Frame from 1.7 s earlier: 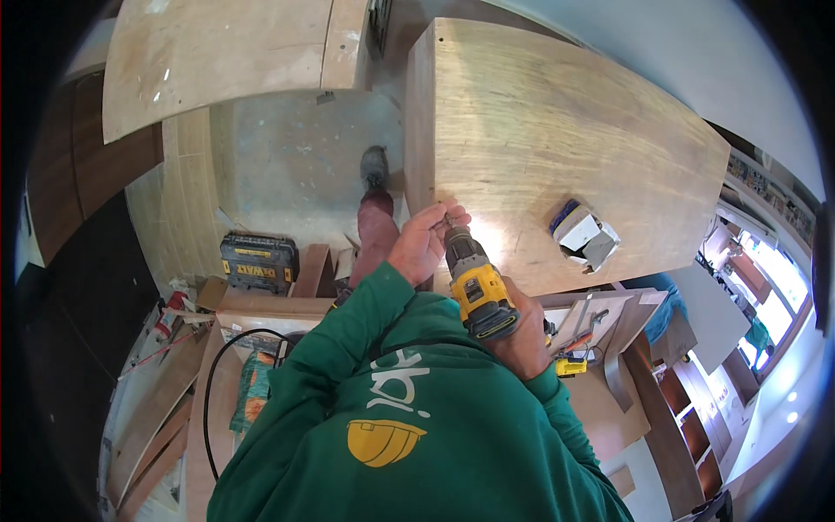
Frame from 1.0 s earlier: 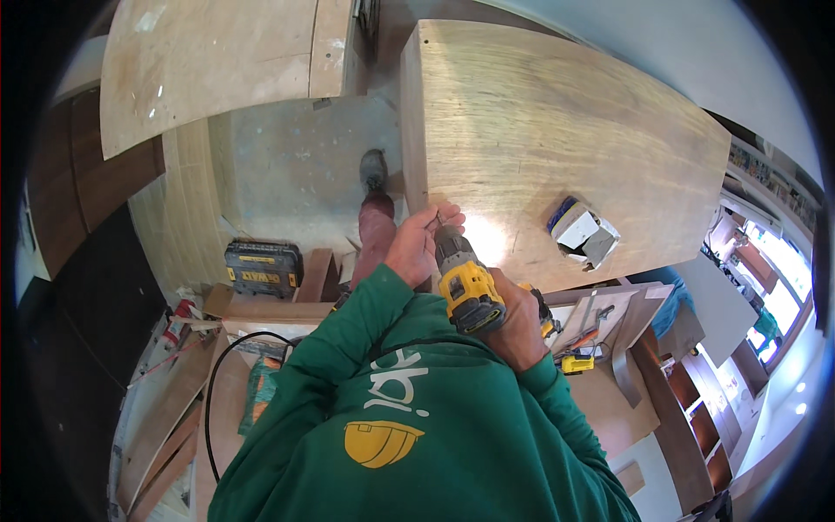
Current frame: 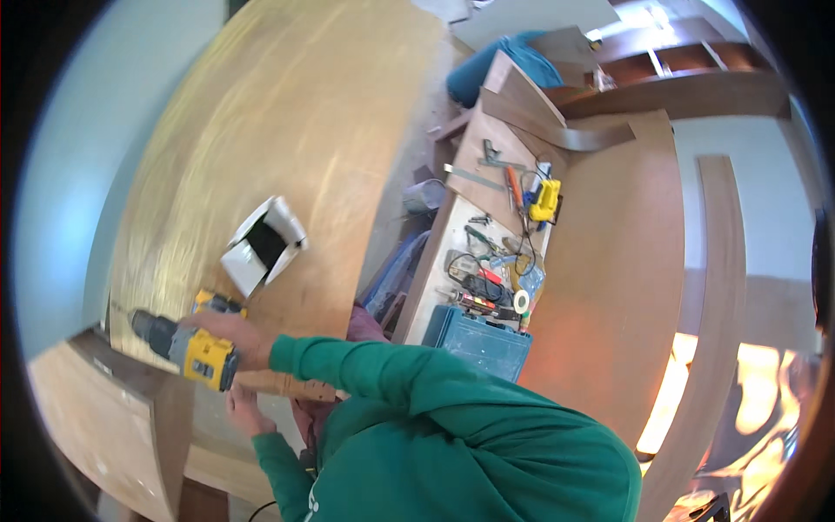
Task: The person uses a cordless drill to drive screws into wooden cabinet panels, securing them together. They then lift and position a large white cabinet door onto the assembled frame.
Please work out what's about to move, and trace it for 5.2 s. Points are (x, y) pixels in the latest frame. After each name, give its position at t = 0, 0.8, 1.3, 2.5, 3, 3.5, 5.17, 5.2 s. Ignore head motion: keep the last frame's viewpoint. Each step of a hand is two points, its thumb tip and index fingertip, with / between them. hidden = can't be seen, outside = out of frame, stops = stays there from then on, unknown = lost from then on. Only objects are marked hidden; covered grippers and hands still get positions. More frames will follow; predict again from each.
claw hammer with orange handle: (517, 196) (517, 196) (515, 195) (517, 220) (443, 178) (265, 504) (220, 449) (221, 449)
left hand: (232, 386)/(234, 381) (216, 411)/(220, 408) (228, 412)/(219, 422) (204, 445)/(205, 441) (208, 439)/(208, 433) (260, 488)/(241, 476) (211, 453)/(210, 453) (212, 461)/(212, 459)
right hand: (201, 353)/(183, 324) (502, 181)/(506, 176) (508, 202)/(519, 195) (544, 220)/(541, 224) (495, 125)/(474, 121) (272, 511)/(247, 520) (281, 312)/(272, 290) (277, 299)/(267, 274)

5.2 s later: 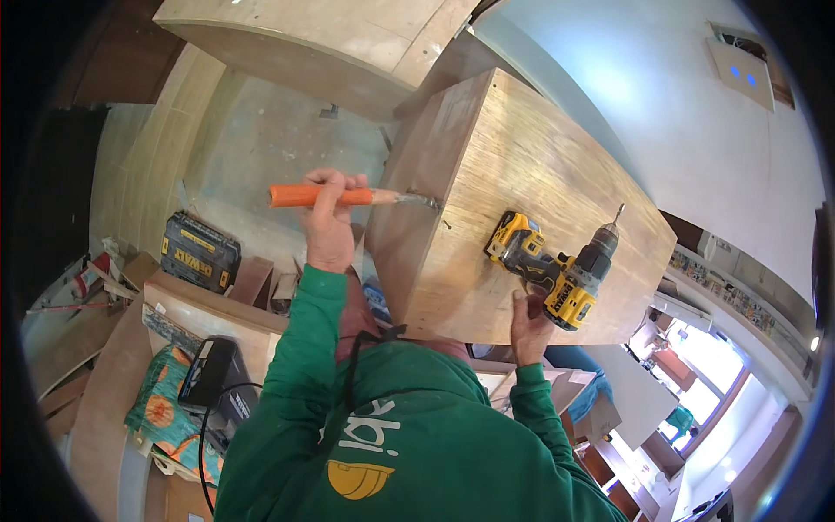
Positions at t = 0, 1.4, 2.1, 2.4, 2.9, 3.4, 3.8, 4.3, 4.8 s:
yellow and black cordless drill: (574, 282) (484, 135) (473, 118) (466, 124) (469, 138) (479, 256) (487, 260) (484, 257) (488, 263)
claw hammer with orange handle: (352, 197) (355, 200) (364, 217) (362, 218) (363, 217) (350, 213) stops
left hand: (337, 177)/(333, 174) (364, 182)/(371, 167) (450, 183)/(456, 182) (452, 182)/(456, 183) (462, 184)/(457, 188) (463, 182)/(455, 182) stops
right hand: (517, 297)/(531, 286) (469, 193)/(477, 193) (475, 180)/(483, 178) (471, 186)/(481, 185) (477, 199)/(485, 192) (469, 324)/(479, 309) (465, 320)/(479, 307) (466, 314)/(479, 304) (466, 323)/(478, 309)

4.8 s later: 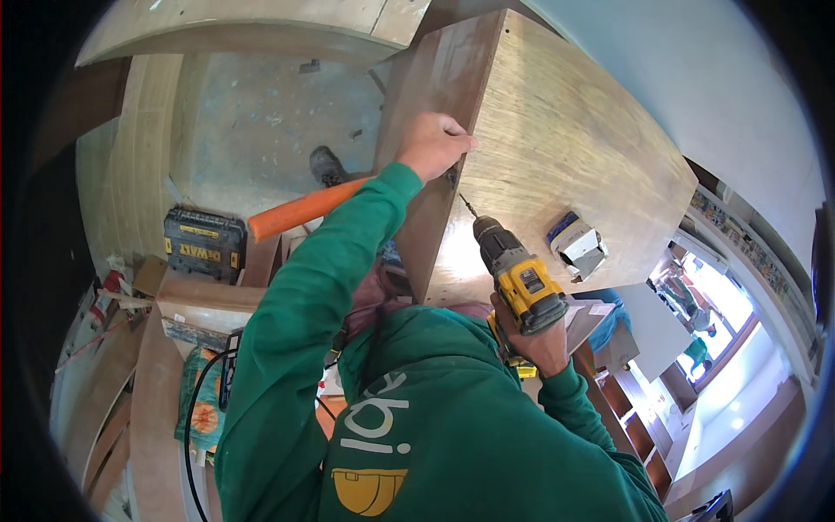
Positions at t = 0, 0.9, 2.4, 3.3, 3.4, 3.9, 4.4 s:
yellow and black cordless drill: (522, 281) (518, 279) (502, 269) (490, 239) (481, 244) (452, 243) (450, 274)
claw hammer with orange handle: (347, 194) (344, 200) (343, 201) (353, 164) (306, 159) outside outside
left hand: (473, 143)/(463, 143) (473, 144)/(463, 144) (471, 146)/(462, 145) (402, 157)/(396, 152) (380, 138)/(371, 132) outside (573, 261)/(584, 259)
right hand: (493, 306)/(504, 288) (490, 305)/(499, 288) (485, 293)/(501, 266) (484, 263)/(495, 248) (481, 265)/(491, 251) (455, 278)/(470, 258) (459, 286)/(468, 260)

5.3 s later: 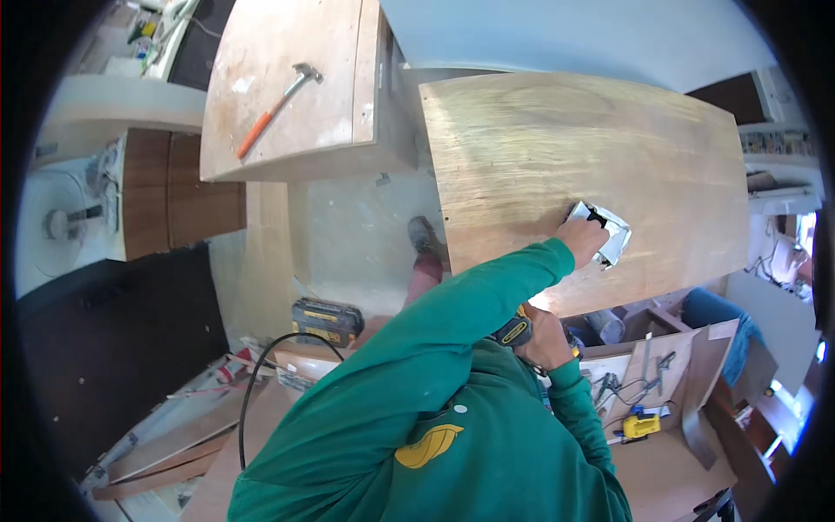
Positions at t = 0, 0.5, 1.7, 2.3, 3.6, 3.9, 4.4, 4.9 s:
yellow and black cordless drill: (514, 328) (510, 297) (482, 226) (477, 216) (453, 182) (452, 181) (448, 177) (448, 189)
small black screw: hidden hidden (458, 182) (457, 180) (429, 158) (432, 159) (430, 157) hidden
left hand: (591, 245)/(595, 242) (453, 205)/(457, 205) (447, 182)/(460, 179) (447, 178)/(459, 175) (476, 167)/(465, 170) (471, 165)/(458, 172) (462, 164)/(455, 163) (446, 145)/(453, 152)
right hand: (512, 340)/(515, 306) (491, 318)/(504, 296) (471, 254)/(479, 225) (465, 243)/(474, 216) (457, 215)/(468, 202) (453, 223)/(463, 204) (450, 216)/(460, 199) (459, 213)/(463, 190)

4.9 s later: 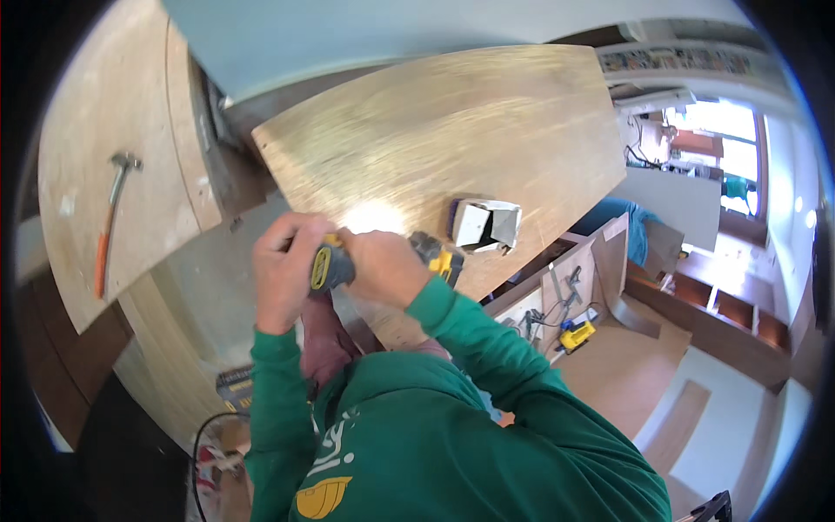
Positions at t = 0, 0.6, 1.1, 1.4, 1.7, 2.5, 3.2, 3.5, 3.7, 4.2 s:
yellow and black cordless drill: (334, 264) (544, 312) (532, 318) (499, 356) (458, 387) (433, 401) (436, 369) (437, 367) (432, 372) (430, 371)
small black screw: hidden hidden hidden (438, 295) (402, 348) (387, 343) (384, 321) stops
left hand: (317, 223)/(326, 225) (461, 224)/(460, 222) (475, 224)/(470, 222) (431, 273)/(426, 265) (383, 340)/(388, 336) (374, 339)/(382, 334) (376, 316)/(385, 315) stops
right hand: (351, 276)/(344, 249) (527, 331)/(531, 318) (517, 334)/(523, 320) (493, 378)/(495, 344) (464, 407)/(459, 371) (434, 419)/(431, 385) (435, 392)/(432, 365) (439, 390)/(437, 369) (434, 394)/(435, 373) (430, 391)/(433, 371)

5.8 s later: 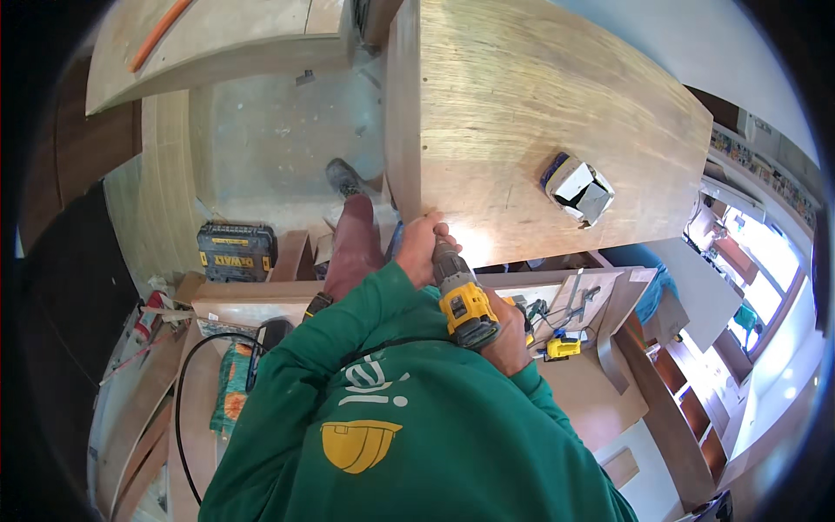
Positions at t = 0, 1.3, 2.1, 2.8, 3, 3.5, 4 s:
yellow and black cordless drill: (463, 301) (456, 288) (450, 280) (455, 268) (447, 266) (442, 291) (359, 269)
small black screw: (432, 226) (426, 216) (425, 210) (430, 222) (431, 233) (433, 258) (435, 282)
left hand: (443, 214)/(444, 225) (424, 232)/(418, 228) (419, 234)/(414, 224) (416, 218)/(408, 201) (413, 211)/(411, 194) (406, 180)/(403, 170) (438, 96)/(441, 89)
right hand: (460, 320)/(471, 293) (450, 302)/(465, 281) (446, 295)/(459, 272) (457, 287)/(467, 266) (453, 288)/(471, 259) (422, 301)/(448, 294) (335, 278)/(368, 262)

